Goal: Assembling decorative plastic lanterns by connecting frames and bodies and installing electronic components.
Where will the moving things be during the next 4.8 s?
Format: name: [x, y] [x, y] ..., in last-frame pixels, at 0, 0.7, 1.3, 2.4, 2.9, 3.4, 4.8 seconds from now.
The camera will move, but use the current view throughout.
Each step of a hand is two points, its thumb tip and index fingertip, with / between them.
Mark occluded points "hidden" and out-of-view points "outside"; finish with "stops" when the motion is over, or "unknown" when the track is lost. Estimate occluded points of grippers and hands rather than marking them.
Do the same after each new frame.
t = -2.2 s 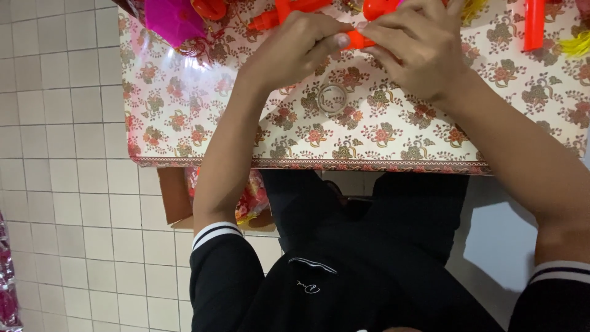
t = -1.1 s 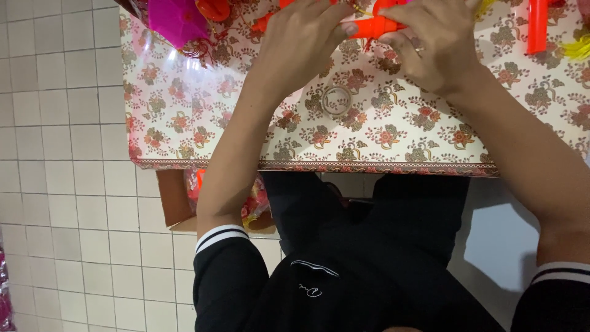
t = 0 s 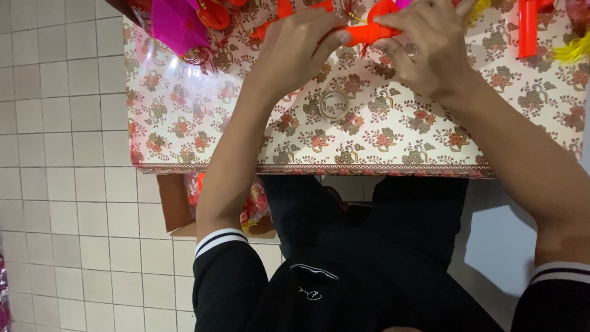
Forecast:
orange-red plastic lantern handle: [360, 35] [351, 34] [352, 36] outside [295, 12] [309, 14] [310, 14]
red printed lantern body with yellow tassel: hidden hidden hidden [437, 4] [396, 5] [396, 7] [393, 8]
left hand: [344, 29]/[343, 35] [352, 45]/[338, 30] [350, 45]/[338, 29] outside outside/[314, 0] outside/[322, 12] outside
right hand: [376, 38]/[382, 17] [375, 39]/[383, 21] [372, 41]/[381, 23] outside outside [428, 6]/outside [425, 2]/outside

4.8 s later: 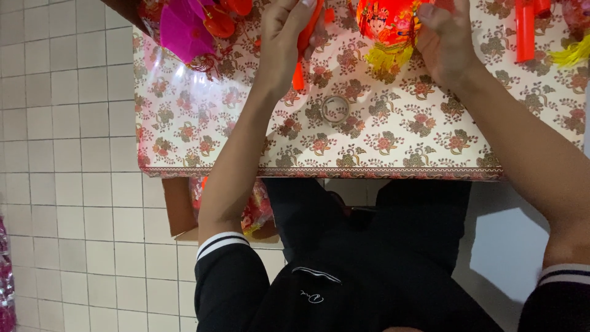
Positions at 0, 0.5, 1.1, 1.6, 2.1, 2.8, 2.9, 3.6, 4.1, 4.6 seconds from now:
orange-red plastic lantern handle: [310, 26] [309, 29] [322, 15] [317, 20] [312, 18] [319, 21] [321, 26] [317, 21] [311, 17] [320, 20]
magenta plastic lantern roof: hidden hidden [345, 33] [334, 42] [332, 34] [336, 39] [338, 41] [334, 39] [329, 37] [338, 36]
red printed lantern body with yellow tassel: [390, 18] [400, 16] [392, 34] [384, 41] [383, 33] [389, 34] [390, 34] [385, 36] [377, 37] [391, 31]
left hand: [307, 2]/[327, 10] [306, 19]/[318, 13] [353, 56]/outside [346, 59]/[335, 7] [347, 58]/outside [351, 61]/[325, 0] [354, 61]/outside [350, 61]/outside [342, 46]/[324, 0] [352, 59]/outside
right hand: [421, 12]/outside [402, 15]/outside [378, 76]/outside [371, 91]/[393, 6] [380, 82]/outside unknown

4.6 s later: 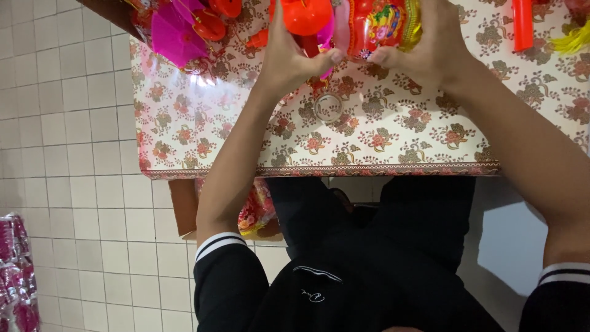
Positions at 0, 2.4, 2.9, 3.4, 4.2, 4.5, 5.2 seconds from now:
orange-red plastic lantern handle: [307, 18] hidden [328, 22] [323, 27] [321, 34] [326, 39] [322, 41]
magenta plastic lantern roof: [326, 33] [301, 33] [349, 51] [350, 53] [353, 54] [356, 57] [354, 50]
red printed lantern body with yellow tassel: [378, 26] hidden [403, 14] stops
left hand: [341, 56]/outside [273, 14]/[307, 10] [342, 55]/[346, 23] [337, 62]/[337, 26] [346, 80]/[346, 28] [358, 85]/[364, 42] [361, 85]/[361, 24]

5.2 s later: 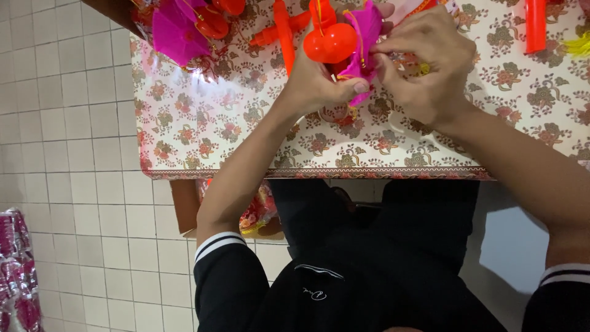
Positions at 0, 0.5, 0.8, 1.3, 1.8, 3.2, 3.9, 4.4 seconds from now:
orange-red plastic lantern handle: [329, 41] [338, 58] [342, 57] [273, 21] [262, 10] [314, 42] [309, 34] [318, 38]
magenta plastic lantern roof: [362, 51] [366, 49] [365, 44] [321, 30] [312, 27] [343, 36] [336, 32] [345, 33]
red printed lantern body with yellow tassel: [415, 15] [415, 15] [415, 15] [413, 22] [412, 28] [394, 53] [394, 33] [394, 44]
left hand: [370, 87]/[370, 24] [379, 102]/[369, 12] [380, 97]/outside [314, 46]/[303, 45] [304, 28]/[288, 42] [355, 83]/[336, 2] [351, 73]/[327, 4] [355, 78]/outside
right hand: [380, 49]/[379, 45] [365, 64]/[378, 50] [364, 61]/[379, 48] unknown

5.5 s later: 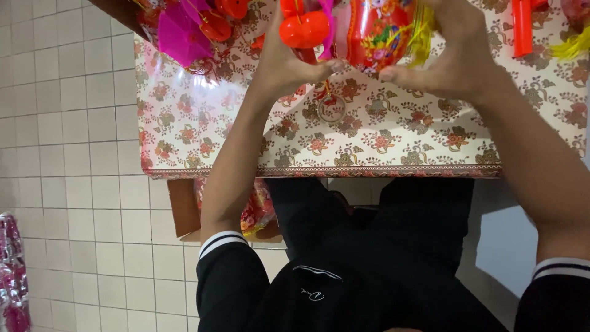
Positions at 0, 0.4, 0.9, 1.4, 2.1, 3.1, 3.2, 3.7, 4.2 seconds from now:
orange-red plastic lantern handle: [303, 29] [318, 36] [309, 28] [321, 36] [324, 38] [323, 45] [325, 45] [306, 30] [320, 47]
magenta plastic lantern roof: [328, 28] [341, 34] [332, 27] [340, 32] [343, 34] [344, 33] [345, 32] [329, 25] [337, 26]
red printed lantern body with yellow tassel: [378, 33] [383, 43] [379, 31] [383, 41] [387, 42] [385, 46] [385, 46] [377, 34] [381, 35]
left hand: [341, 62]/[320, 4] [349, 77]/[329, 4] [344, 63]/[321, 4] [354, 73]/[332, 1] [353, 75]/[336, 7] [356, 79]/[342, 3] [353, 83]/[342, 5] [345, 71]/outside [355, 82]/outside
right hand: [378, 67]/outside [415, 5]/[405, 24] [375, 64]/outside [416, 10]/[396, 5] outside/[389, 41] [411, 16]/[393, 35] [414, 7]/[381, 35] [374, 63]/outside [388, 44]/outside

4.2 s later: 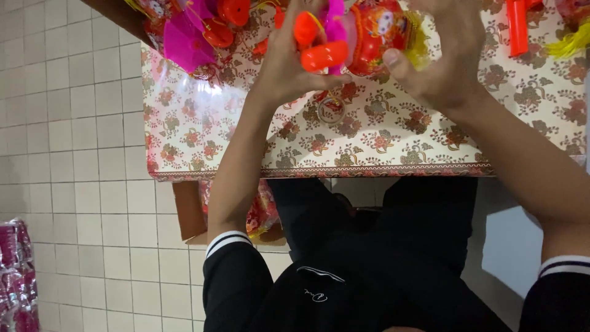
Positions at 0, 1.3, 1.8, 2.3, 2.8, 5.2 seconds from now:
orange-red plastic lantern handle: [319, 50] [350, 68] [351, 68] [344, 55] [290, 19] [268, 9]
magenta plastic lantern roof: [336, 30] [359, 32] [359, 32] [349, 53] [315, 25] hidden
red printed lantern body with yellow tassel: [378, 37] [392, 29] [392, 25] [379, 72] [354, 38] [410, 3]
left hand: [354, 83]/outside [367, 83]/[341, 23] [371, 84]/[340, 3] [358, 99]/[334, 18] [326, 49]/[312, 7] [276, 3]/outside
right hand: [385, 45]/outside [393, 49]/[399, 51] [373, 64]/[378, 48] [398, 21]/[402, 30] [372, 73]/[384, 5] [406, 10]/outside

